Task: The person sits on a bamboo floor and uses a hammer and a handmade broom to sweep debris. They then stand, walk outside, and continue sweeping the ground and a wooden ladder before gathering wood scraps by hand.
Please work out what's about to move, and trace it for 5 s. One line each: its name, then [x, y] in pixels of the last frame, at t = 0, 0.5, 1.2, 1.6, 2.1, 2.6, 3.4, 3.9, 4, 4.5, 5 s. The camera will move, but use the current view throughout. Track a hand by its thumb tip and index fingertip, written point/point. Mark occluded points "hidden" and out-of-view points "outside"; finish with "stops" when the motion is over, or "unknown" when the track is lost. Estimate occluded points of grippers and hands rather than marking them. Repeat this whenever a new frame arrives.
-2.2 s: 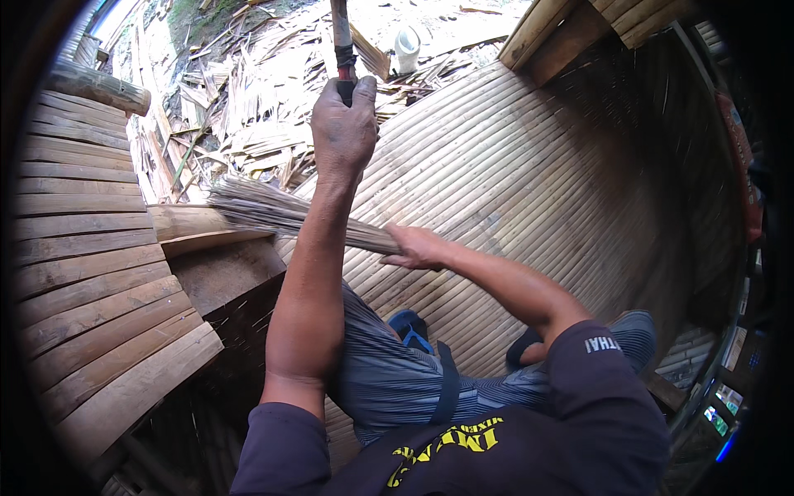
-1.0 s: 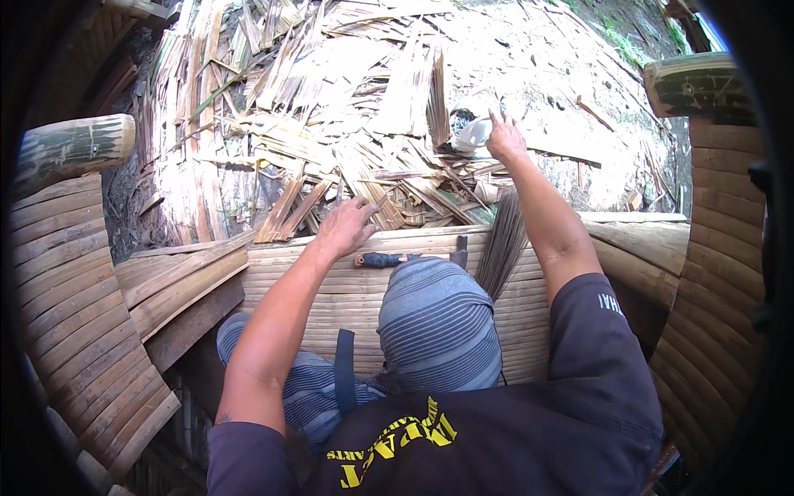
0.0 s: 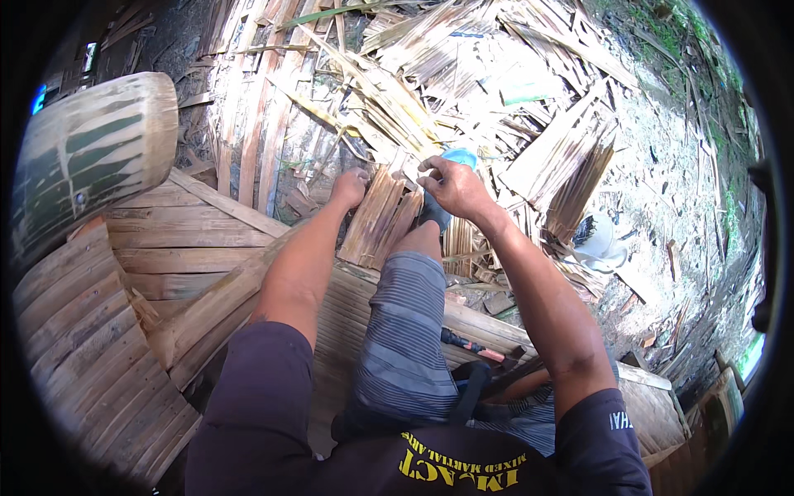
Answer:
hand saw with yellow handle: [356, 146] [356, 146] [356, 146] [306, 136] [533, 152] [558, 165] [546, 351] [507, 390] [501, 391] [475, 406] [481, 410]
white plastic jug of nails: [598, 243] [598, 243] [598, 243] [598, 243] [598, 237] [594, 241] [536, 482] [504, 462] [503, 457] [496, 458] [496, 458]
left hand: [361, 178]/[364, 175] [301, 144]/[298, 137] [347, 158]/[330, 160] [303, 146]/[286, 140] [506, 157]/[509, 142] [539, 153]/[554, 150] [546, 399]/[548, 396] [495, 430]/[497, 431] [485, 431]/[487, 432] [461, 441]/[465, 443] [516, 458]/[515, 455]
right hand: [421, 179]/[424, 168] [362, 169]/[362, 164] [388, 157]/[389, 156] [456, 162]/[460, 161] [612, 215]/[636, 221] [622, 261]/[613, 268] outside [505, 493]/[506, 484] [500, 490]/[501, 480] [488, 495]/[486, 492] [448, 404]/[460, 404]

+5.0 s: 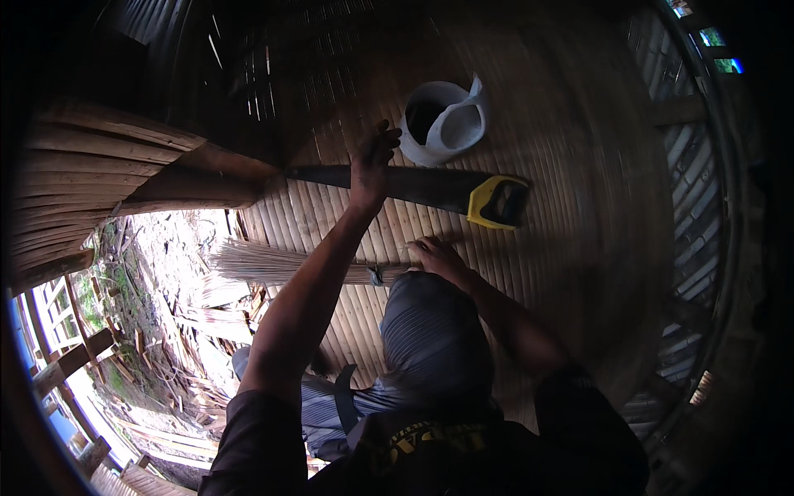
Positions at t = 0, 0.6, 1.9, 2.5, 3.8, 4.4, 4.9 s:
claw hammer with red and black grip: [312, 347] [312, 347] [216, 414] [164, 419] [57, 157] [82, 65] [108, 42]
handmade stick broom: [310, 267] [303, 273] [169, 383] [112, 342] [104, 92] [105, 31] outside
left hand: [380, 138]/[390, 128] [263, 226]/[254, 209] [210, 405]/[212, 403] [166, 423]/[169, 425] [56, 156]/[58, 160] [84, 61]/[84, 62] [108, 38]/[108, 37]
right hand: [412, 270]/[409, 247] [397, 275]/[386, 250] [204, 417]/[194, 365] [109, 364]/[130, 341] [103, 105]/[119, 95] [102, 32]/[116, 27] outside

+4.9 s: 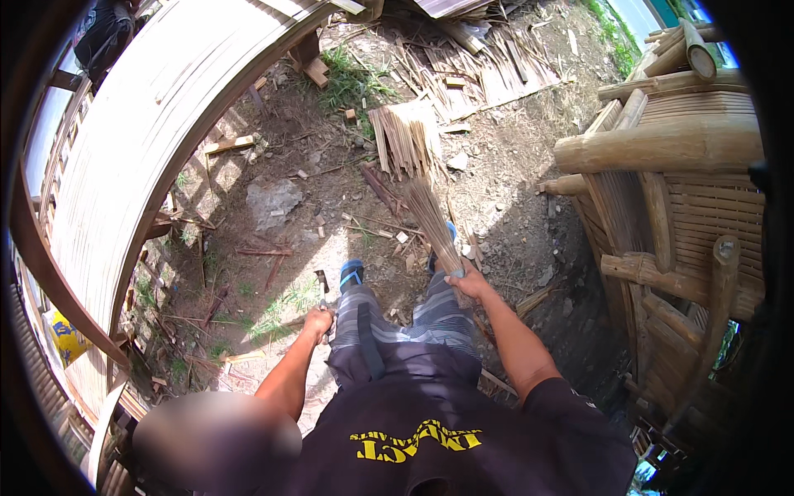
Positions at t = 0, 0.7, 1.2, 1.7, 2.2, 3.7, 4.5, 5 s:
claw hammer with red and black grip: [324, 304] [458, 276] [453, 280] [461, 290] [446, 336] hidden hidden hidden
handmade stick broom: [435, 233] [438, 146] [385, 197] [407, 179] [388, 300] [394, 291] [347, 278] [314, 175]
left hand: [330, 310]/[331, 314] [465, 272]/[466, 276] [462, 277]/[463, 279] [469, 287]/[469, 288] [458, 328]/[461, 329] [471, 332]/[469, 329] [433, 320]/[433, 319] [401, 237]/[401, 235]
right hand: [446, 280]/[460, 258] [481, 170]/[473, 152] [429, 209]/[419, 189] [427, 195]/[423, 178] [432, 286]/[417, 275] [424, 291]/[423, 282] [379, 275]/[369, 258] [354, 144]/[335, 140]

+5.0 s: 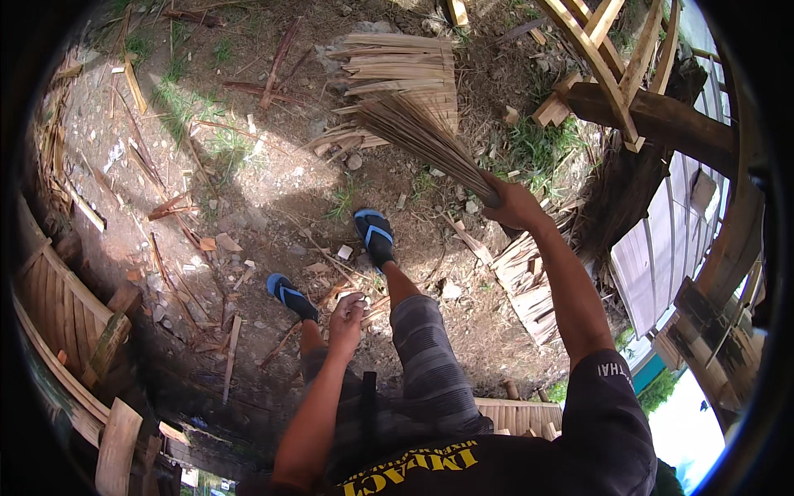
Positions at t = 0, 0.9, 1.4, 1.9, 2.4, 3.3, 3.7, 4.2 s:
handmade stick broom: [428, 143] [338, 179] [203, 200] [255, 146] [252, 162] [150, 186] [155, 207] [136, 217]
piece of dried palm thatch: [397, 84] [254, 128] [203, 122] [220, 90] [190, 140] hidden hidden hidden
left hand: [360, 306]/[360, 299] [354, 301]/[353, 295] [299, 320]/[298, 312] [264, 307]/[264, 302] [256, 299]/[259, 295] [260, 300]/[261, 294] [263, 300]/[264, 296] [273, 299]/[272, 296]
right hand: [488, 214]/[488, 173] [355, 251]/[374, 212] [215, 231]/[227, 208] [236, 187]/[262, 182] [249, 232]/[272, 217] [171, 238]/[182, 199] [165, 227]/[177, 227] [153, 228]/[164, 216]

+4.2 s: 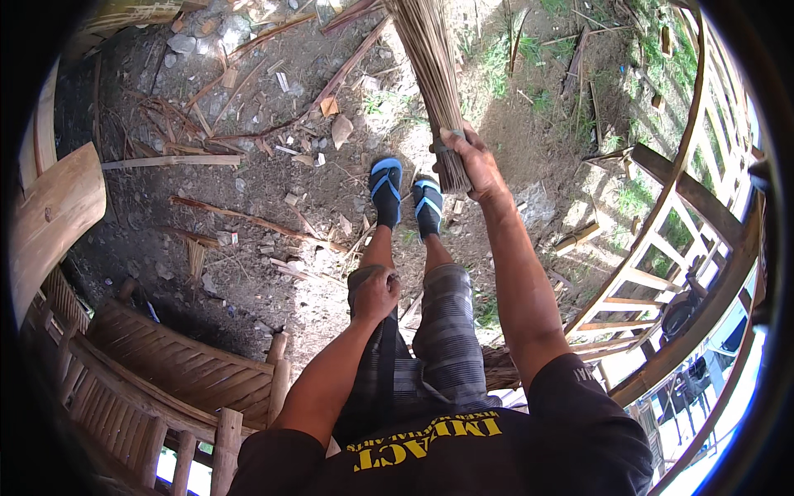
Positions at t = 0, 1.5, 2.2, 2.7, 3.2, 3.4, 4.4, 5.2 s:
handmade stick broom: [434, 81] [365, 245] [352, 194] [335, 238] [297, 163] [300, 92] [301, 34] outside
left hand: [396, 279]/[393, 273] [359, 348]/[361, 343] [366, 318]/[368, 313] [340, 225]/[359, 222] [309, 158]/[332, 156] [325, 139]/[335, 136] [318, 86]/[318, 75] [481, 29]/[508, 40]
right hand: [446, 142]/[443, 134] [388, 281]/[395, 250] [373, 203]/[385, 179] [339, 242]/[345, 233] [313, 170]/[312, 153] [326, 144]/[330, 121] [327, 97]/[335, 66] [495, 39]/[491, 26]

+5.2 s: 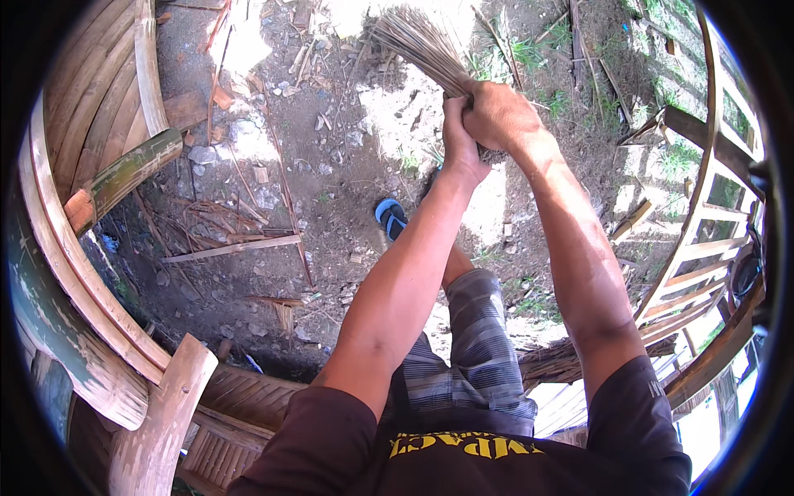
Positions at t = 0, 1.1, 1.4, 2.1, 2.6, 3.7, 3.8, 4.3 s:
handmade stick broom: [434, 60] [318, 48] [305, 18] [231, 9] [216, 64] outside outside [511, 77]
left hand: [457, 99]/[488, 98] [362, 84]/[353, 76] [327, 32]/[350, 31] [249, 40]/[249, 35] [240, 85]/[231, 85] outside outside [437, 55]/[424, 81]
right hand: [473, 112]/[466, 89] [366, 89]/[361, 64] [330, 34]/[337, 31] [254, 46]/[260, 24] [243, 88]/[247, 73] outside outside [461, 62]/[464, 97]

